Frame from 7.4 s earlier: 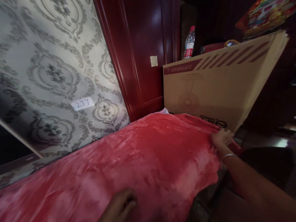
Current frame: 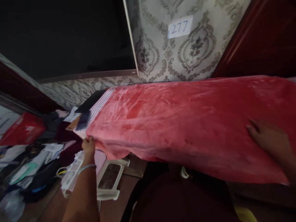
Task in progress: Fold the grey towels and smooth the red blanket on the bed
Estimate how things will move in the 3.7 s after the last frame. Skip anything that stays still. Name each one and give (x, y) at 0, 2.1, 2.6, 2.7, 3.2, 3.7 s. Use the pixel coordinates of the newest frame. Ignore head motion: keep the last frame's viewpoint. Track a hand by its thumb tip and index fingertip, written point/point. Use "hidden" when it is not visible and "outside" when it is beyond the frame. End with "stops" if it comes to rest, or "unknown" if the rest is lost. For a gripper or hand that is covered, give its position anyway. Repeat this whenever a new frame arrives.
red plush blanket: (208, 123) (185, 118) (194, 116) (194, 115) (198, 112) (197, 113)
right hand: (247, 124)/(247, 119) outside (247, 118)/(246, 110) (266, 119)/(265, 112) (267, 109)/(270, 100) outside

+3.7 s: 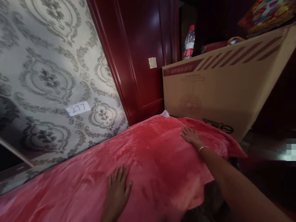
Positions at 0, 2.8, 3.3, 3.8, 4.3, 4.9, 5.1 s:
red plush blanket: (132, 176) (126, 184) (132, 189) (130, 193) (128, 191) (130, 181) (128, 180)
left hand: (128, 182)/(127, 169) outside outside outside (115, 186)/(114, 173) (113, 183)/(113, 171) (113, 183)/(113, 171)

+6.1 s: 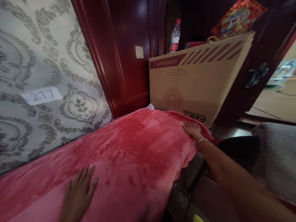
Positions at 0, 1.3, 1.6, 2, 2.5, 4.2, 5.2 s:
red plush blanket: (119, 170) (116, 172) (115, 176) (115, 176) (117, 181) (110, 193) (111, 178)
left hand: (94, 181)/(93, 168) (96, 178)/(95, 167) (102, 174)/(97, 166) (159, 149)/(152, 141) (95, 189)/(89, 176) unknown
right hand: (184, 124)/(184, 122) (155, 136)/(155, 130) (155, 136)/(155, 130) (156, 137)/(155, 131) (157, 138)/(156, 132) (131, 162)/(129, 152) (172, 131)/(172, 127)

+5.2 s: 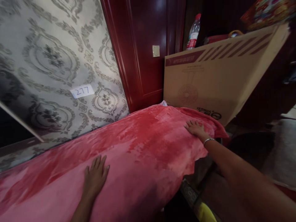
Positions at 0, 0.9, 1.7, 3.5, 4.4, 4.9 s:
red plush blanket: (129, 157) (132, 157) (135, 162) (131, 165) (133, 164) (126, 172)
left hand: (105, 166)/(104, 157) (104, 167)/(103, 158) (125, 163)/(121, 153) (45, 217)/(42, 204) (99, 210)/(95, 191) outside
right hand: (184, 125)/(184, 122) (185, 121)/(186, 118) (152, 142)/(150, 136) (155, 143)/(152, 137) (139, 166)/(134, 158) (137, 179)/(132, 167)

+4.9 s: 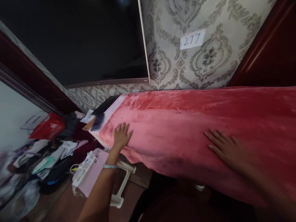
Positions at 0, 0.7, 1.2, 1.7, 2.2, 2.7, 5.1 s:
red plush blanket: (203, 133) (211, 133) (205, 129) (213, 123) (219, 123) (219, 122) (206, 132)
left hand: (131, 130)/(128, 125) (172, 134)/(172, 125) (181, 136)/(181, 128) (202, 139)/(202, 130) (200, 139)/(200, 130) (197, 140)/(198, 131) (120, 138)/(117, 130)
right hand: (209, 145)/(205, 133) (184, 146)/(181, 133) outside (243, 144)/(241, 132) outside outside unknown

